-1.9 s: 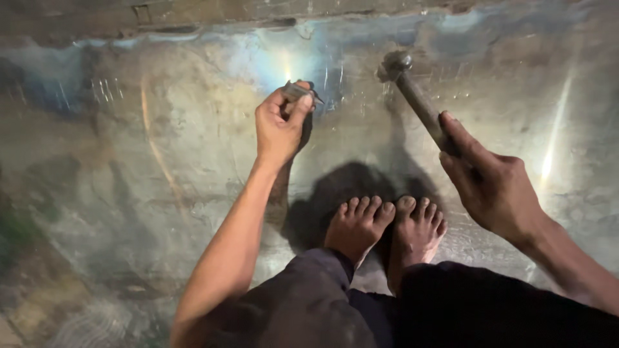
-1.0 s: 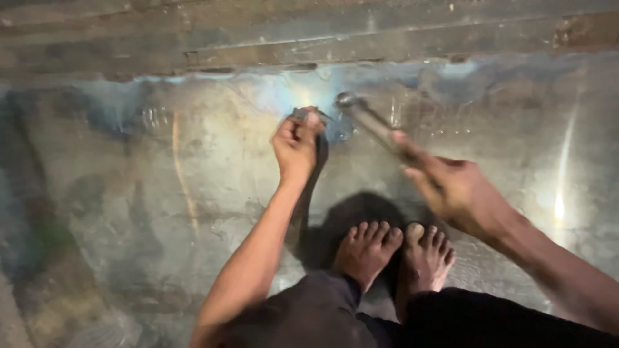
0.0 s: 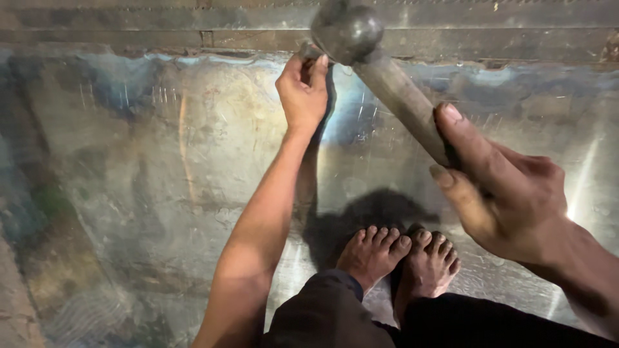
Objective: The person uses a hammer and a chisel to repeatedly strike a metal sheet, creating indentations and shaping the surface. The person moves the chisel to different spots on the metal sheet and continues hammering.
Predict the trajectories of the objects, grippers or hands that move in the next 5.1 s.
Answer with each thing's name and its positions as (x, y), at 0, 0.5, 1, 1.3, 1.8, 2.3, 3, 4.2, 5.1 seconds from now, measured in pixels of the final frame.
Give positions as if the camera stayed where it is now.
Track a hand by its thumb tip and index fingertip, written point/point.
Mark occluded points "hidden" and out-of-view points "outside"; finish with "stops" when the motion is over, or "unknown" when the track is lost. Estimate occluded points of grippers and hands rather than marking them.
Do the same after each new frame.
ball-peen hammer: (399, 95) (439, 70) (471, 109) (438, 117) (248, 89) (246, 96) (243, 66) (194, 126) (187, 154)
small metal chisel: (311, 51) (165, 83) (169, 48) (184, 47) (204, 43) (203, 45) (162, 53) (184, 117) (184, 125)
left hand: (322, 56)/(317, 51) (166, 75)/(171, 81) (169, 42)/(168, 44) (194, 46)/(197, 48) (209, 50)/(211, 43) (209, 51)/(211, 42) (175, 57)/(175, 50) (192, 117)/(190, 106) (186, 127)/(183, 116)
right hand: (436, 162)/(445, 114) (461, 118)/(463, 73) (468, 164)/(483, 134) (424, 189)/(446, 159) (239, 172)/(250, 116) (254, 158)/(261, 112) (264, 124)/(261, 79) (233, 172)/(214, 133) (222, 176)/(198, 144)

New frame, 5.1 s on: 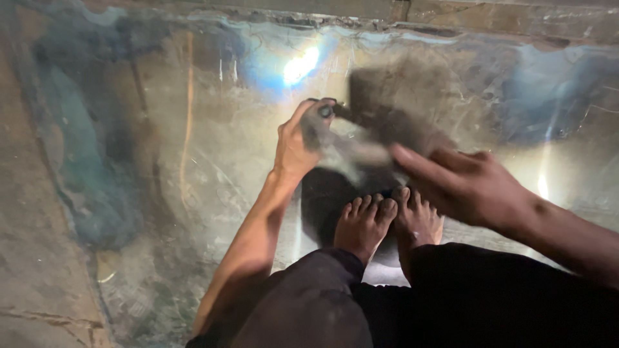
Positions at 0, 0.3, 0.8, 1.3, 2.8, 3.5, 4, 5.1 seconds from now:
ball-peen hammer: (363, 152) (396, 103) (360, 159) (393, 95) (297, 130) (344, 74) (322, 55) (249, 96)
small metal chisel: (324, 113) (305, 104) (316, 116) (293, 103) (274, 108) (249, 71) (203, 83) (222, 86)
left hand: (326, 115)/(325, 102) (312, 107)/(309, 99) (322, 118)/(317, 108) (300, 107)/(297, 98) (271, 109)/(270, 102) (260, 73)/(256, 65) (214, 80)/(207, 71) (229, 90)/(222, 84)
right hand: (409, 179)/(391, 142) (433, 154)/(423, 113) (405, 180)/(387, 142) (432, 151)/(425, 105) (348, 159)/(322, 125) (398, 133)/(382, 92) (371, 106)/(353, 54) (308, 129)/(277, 90)

